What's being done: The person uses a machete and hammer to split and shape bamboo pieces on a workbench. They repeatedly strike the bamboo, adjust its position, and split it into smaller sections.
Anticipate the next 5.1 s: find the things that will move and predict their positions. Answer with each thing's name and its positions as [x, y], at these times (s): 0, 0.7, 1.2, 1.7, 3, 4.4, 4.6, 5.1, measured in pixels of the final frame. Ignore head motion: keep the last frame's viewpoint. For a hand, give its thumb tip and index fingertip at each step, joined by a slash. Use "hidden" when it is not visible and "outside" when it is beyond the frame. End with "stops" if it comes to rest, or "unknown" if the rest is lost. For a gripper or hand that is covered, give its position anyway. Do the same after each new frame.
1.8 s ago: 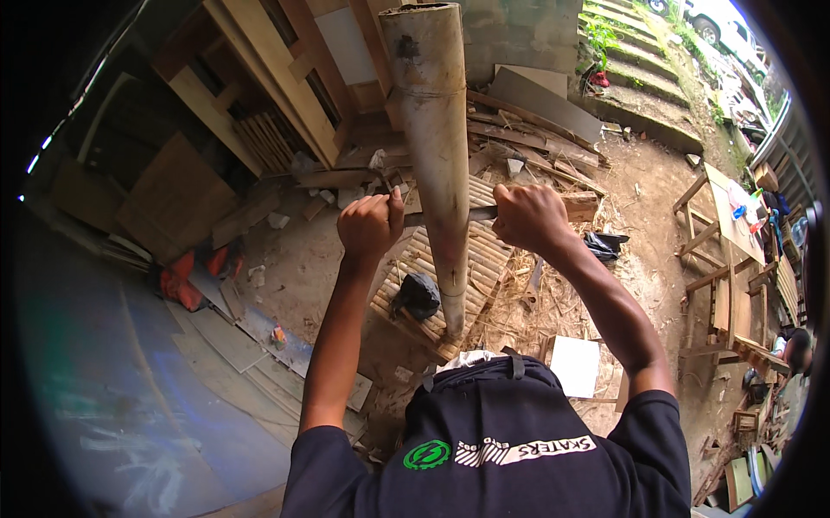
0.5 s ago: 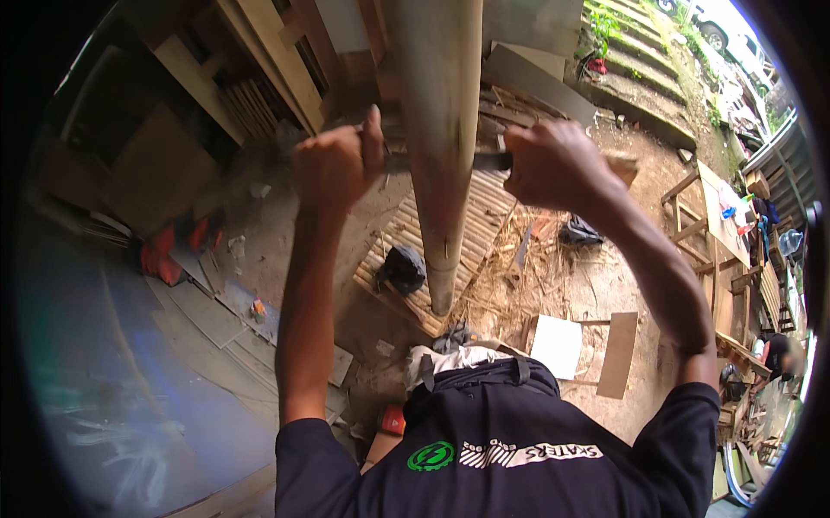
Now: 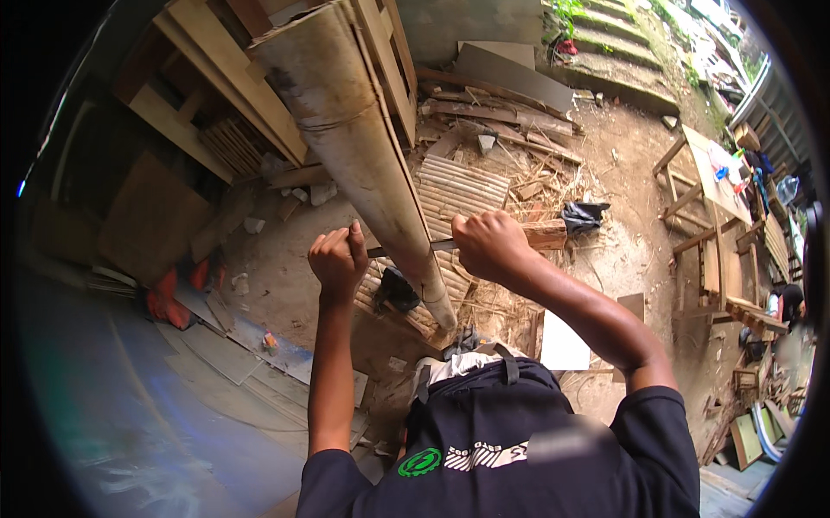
split bamboo pole: [376, 188] [356, 182] [357, 181] [339, 203] [302, 189] [345, 174] [338, 175] [319, 201]
machete with wooden handle: [444, 243] [430, 281] [414, 315] [386, 331] [397, 276] [428, 262] [424, 273] [413, 279]
left hand: [355, 223]/[349, 243] [367, 168]/[335, 141] [319, 88]/[276, 45] [319, 149]/[234, 120] [267, 45]/[221, 99] outside/[294, 45] outside/[285, 50] [302, 21]/[273, 61]
right hand: [473, 239]/[478, 238] [379, 136]/[403, 71] [270, 45]/[295, 27] [267, 136]/[319, 72] [414, 314]/[410, 272] [452, 317]/[457, 307] [431, 327]/[436, 301] [422, 337]/[438, 326]

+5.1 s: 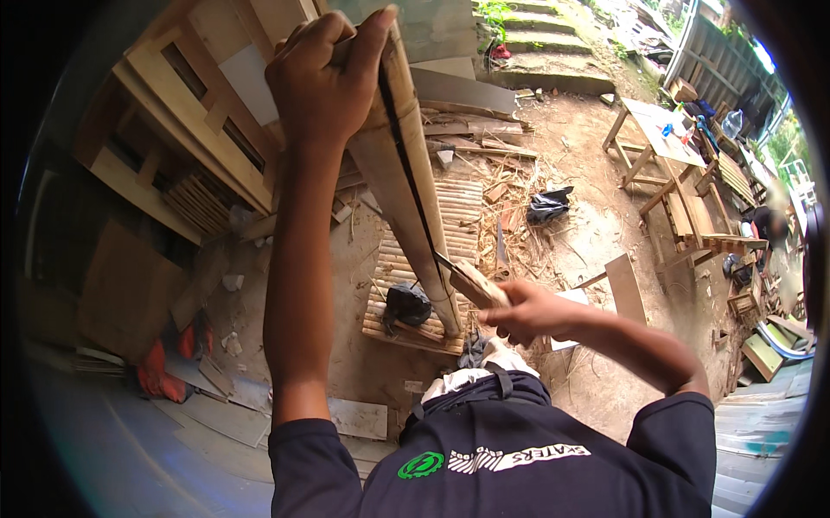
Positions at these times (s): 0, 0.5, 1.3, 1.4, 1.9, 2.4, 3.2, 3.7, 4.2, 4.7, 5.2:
split bamboo pole: [402, 181] [383, 194] [355, 194] [357, 194] [356, 200] [373, 201] [375, 206] [395, 203] [421, 191] [416, 180] [391, 186]
machete with wooden handle: [454, 268] [447, 276] [441, 258] [443, 262] [451, 272] [438, 287] [447, 306] [446, 269] [458, 267] [460, 258] [449, 265]
left hand: [389, 20]/[354, 52] [361, 37]/[321, 82] [293, 44]/[275, 89] [295, 42]/[277, 88] [287, 49]/[268, 101] [300, 41]/[284, 89] [325, 51]/[302, 109] [370, 34]/[335, 79] [414, 19]/[374, 56] [409, 6]/[373, 43] [359, 15]/[330, 56]
right hand: [480, 316]/[485, 307] [478, 331]/[482, 326] [406, 309]/[403, 321] [402, 293]/[396, 304] [407, 342]/[418, 337] [449, 314]/[469, 300] [453, 332]/[461, 334] [522, 324]/[481, 270] [528, 292]/[525, 305] [512, 304]/[524, 282] [484, 309]/[493, 280]

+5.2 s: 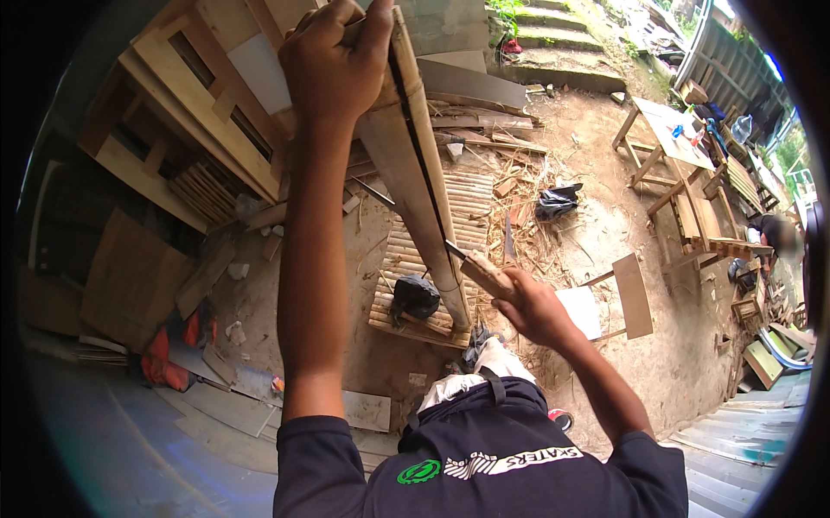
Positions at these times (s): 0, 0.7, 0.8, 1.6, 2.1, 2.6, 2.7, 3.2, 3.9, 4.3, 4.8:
split bamboo pole: [412, 175] [414, 188] [419, 197] [418, 180] [408, 180] [425, 176] [426, 176] [422, 175] [361, 217] [353, 224] [351, 207]
machete with wooden handle: [463, 258] [456, 277] [462, 281] [469, 273] [457, 274] [460, 258] [458, 254] [463, 233] [389, 207] [387, 207] [400, 197]
left hand: [385, 0]/[354, 40] [391, 15]/[360, 47] [408, 13]/[374, 52] [373, 8]/[349, 60] [372, 17]/[341, 66] [394, 17]/[363, 58] [398, 11]/[367, 56] [397, 4]/[369, 44] [268, 84]/[242, 90] [258, 109]/[218, 112] [264, 55]/[215, 80]
right hand: [497, 303]/[506, 274] [461, 313]/[467, 311] [466, 320]/[477, 322] [557, 244]/[502, 265] [509, 259]/[446, 271] [501, 254]/[442, 259] [497, 246]/[433, 261] [523, 228]/[470, 247] [460, 343]/[463, 344] [443, 311]/[445, 310] [436, 271]/[443, 273]

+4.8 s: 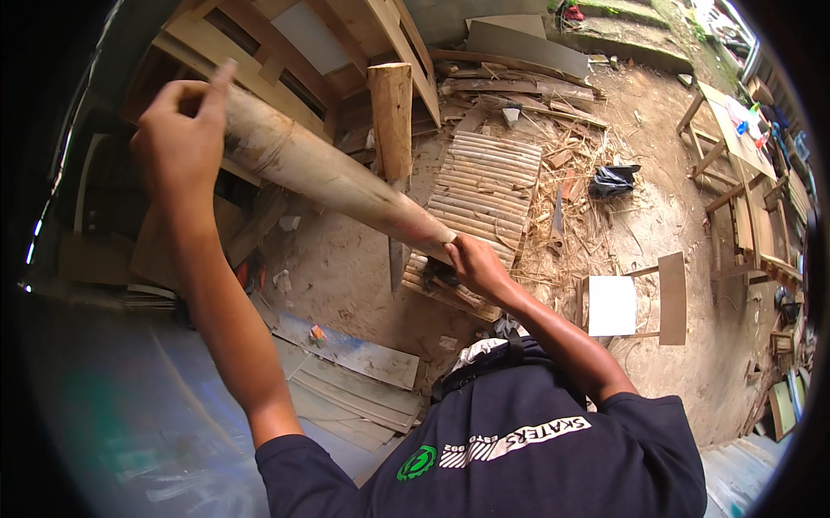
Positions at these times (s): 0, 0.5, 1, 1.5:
split bamboo pole: [344, 185] [416, 149] [501, 126] [519, 143]
machete with wooden handle: [394, 175] [454, 138] [509, 30] hidden
left hand: [228, 71]/[200, 94] outside/[304, 17] outside [558, 119]/[464, 49]
right hand: [449, 245]/[457, 248] [498, 213]/[506, 209] [441, 8]/outside [488, 93]/[520, 40]

